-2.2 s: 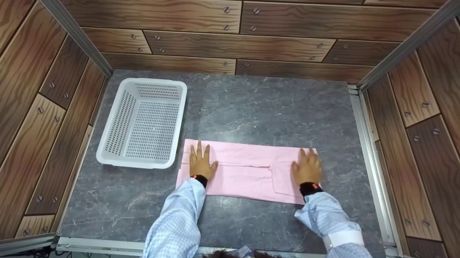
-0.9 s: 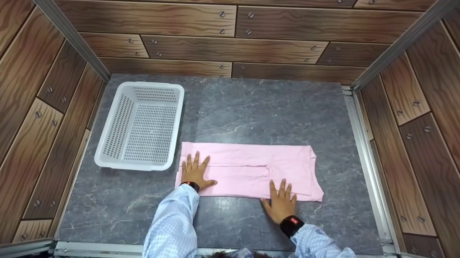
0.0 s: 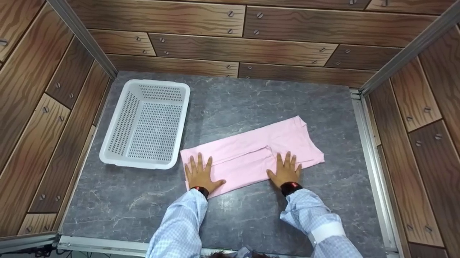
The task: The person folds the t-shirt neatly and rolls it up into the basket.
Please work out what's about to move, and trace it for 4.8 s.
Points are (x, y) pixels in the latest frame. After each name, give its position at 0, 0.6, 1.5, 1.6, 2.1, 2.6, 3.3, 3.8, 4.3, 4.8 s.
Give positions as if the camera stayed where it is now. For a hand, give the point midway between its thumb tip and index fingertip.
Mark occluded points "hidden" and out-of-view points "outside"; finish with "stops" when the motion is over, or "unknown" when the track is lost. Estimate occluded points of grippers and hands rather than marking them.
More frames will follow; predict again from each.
pink t-shirt: (250, 156) (254, 156) (254, 153) (253, 153) (253, 150) (255, 150) (260, 151) (260, 151) (255, 150) (252, 148)
right hand: (279, 164) (283, 159) (265, 169) (265, 167) (266, 163) (269, 160) (261, 166) (259, 174) unknown

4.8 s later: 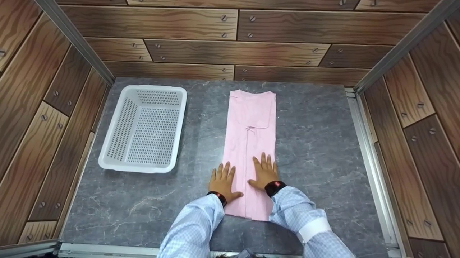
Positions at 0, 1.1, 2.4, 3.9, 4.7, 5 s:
pink t-shirt: (250, 149) (249, 148) (249, 150) (250, 139) stops
left hand: (245, 182) (235, 170) (230, 196) (233, 173) (230, 181) (232, 181)
right hand: (257, 171) (266, 163) (277, 208) (278, 177) (281, 186) (280, 187)

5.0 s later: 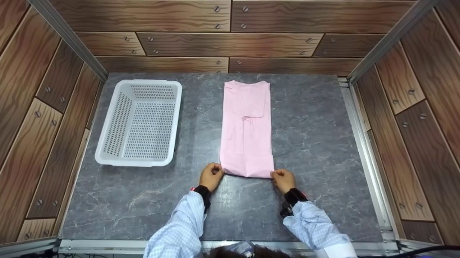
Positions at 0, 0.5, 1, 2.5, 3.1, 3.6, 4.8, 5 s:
left hand: (230, 172) (228, 173) (232, 172) (227, 155) (227, 160) (226, 163) (233, 171) (231, 170)
right hand: (278, 176) (278, 176) (273, 174) (277, 158) (277, 158) (278, 164) (270, 172) (272, 172)

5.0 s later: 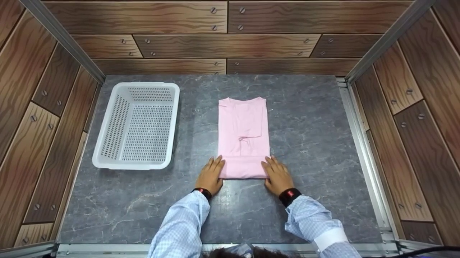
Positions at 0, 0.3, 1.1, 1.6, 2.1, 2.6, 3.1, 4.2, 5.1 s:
pink t-shirt: (244, 139) (244, 138) (242, 138) (241, 146) (241, 147) (241, 149) (240, 148) stops
left hand: (230, 172) (231, 169) (228, 163) (225, 163) (224, 167) (223, 163) (237, 170) (230, 168) (227, 162)
right hand: (270, 173) (270, 171) (273, 166) (272, 163) (274, 161) (272, 161) (257, 171) (264, 167) (264, 164)

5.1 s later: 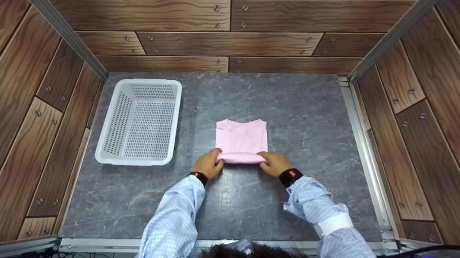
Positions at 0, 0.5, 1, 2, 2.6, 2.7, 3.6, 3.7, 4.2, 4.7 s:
pink t-shirt: (241, 143) (241, 150) (241, 149) (241, 148) (241, 147) (241, 147) (240, 154) (240, 155) (243, 156) (241, 152)
left hand: (229, 159) (227, 154) (228, 150) (236, 159) (233, 154) (233, 154) (233, 161) (233, 162) (230, 154) (225, 146)
right hand: (265, 162) (266, 156) (265, 149) (259, 160) (260, 156) (260, 156) (261, 162) (262, 163) (266, 153) (269, 146)

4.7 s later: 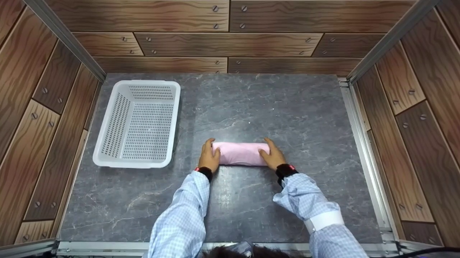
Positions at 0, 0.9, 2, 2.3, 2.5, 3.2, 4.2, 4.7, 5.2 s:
pink t-shirt: (241, 153) (239, 162) (239, 163) (239, 163) (239, 162) (222, 146) (182, 134) (167, 139) (153, 142)
left hand: (224, 148) (237, 160) (234, 161) (233, 162) (232, 161) (215, 146) (173, 139) (157, 146) (146, 149)
right hand: (268, 147) (254, 161) (259, 166) (258, 165) (258, 164) (244, 148) (204, 135) (188, 140) (175, 143)

